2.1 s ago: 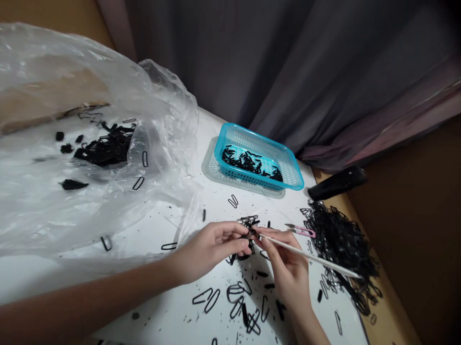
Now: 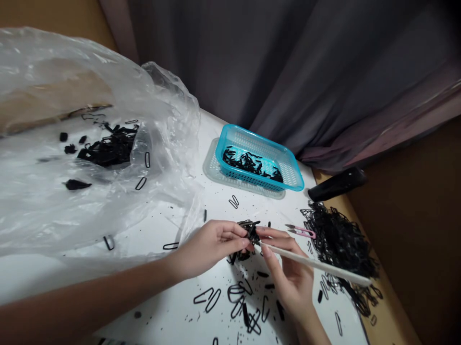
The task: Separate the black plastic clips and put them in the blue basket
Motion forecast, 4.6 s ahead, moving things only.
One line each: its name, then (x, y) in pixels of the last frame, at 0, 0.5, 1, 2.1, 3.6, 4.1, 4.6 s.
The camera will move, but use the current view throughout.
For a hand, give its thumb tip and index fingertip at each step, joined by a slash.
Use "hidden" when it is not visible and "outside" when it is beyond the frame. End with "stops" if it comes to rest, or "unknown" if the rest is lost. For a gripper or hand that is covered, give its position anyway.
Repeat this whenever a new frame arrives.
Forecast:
white stick tool: (316, 264) (315, 257) (308, 297) (322, 266) (420, 259) hidden outside
tangled strip of black plastic clips: (251, 235) (250, 237) (250, 239) (254, 235) (285, 242) (429, 279) (411, 255)
left hand: (252, 243)/(251, 244) (254, 246)/(253, 244) (254, 245)/(256, 243) (253, 244)/(258, 237) (244, 214)/(256, 222) (241, 215)/(243, 221) (229, 191)/(233, 196)
right hand: (266, 250)/(262, 245) (266, 247)/(262, 244) (265, 255)/(256, 240) (276, 237)/(272, 228) (361, 247)/(347, 244) unknown

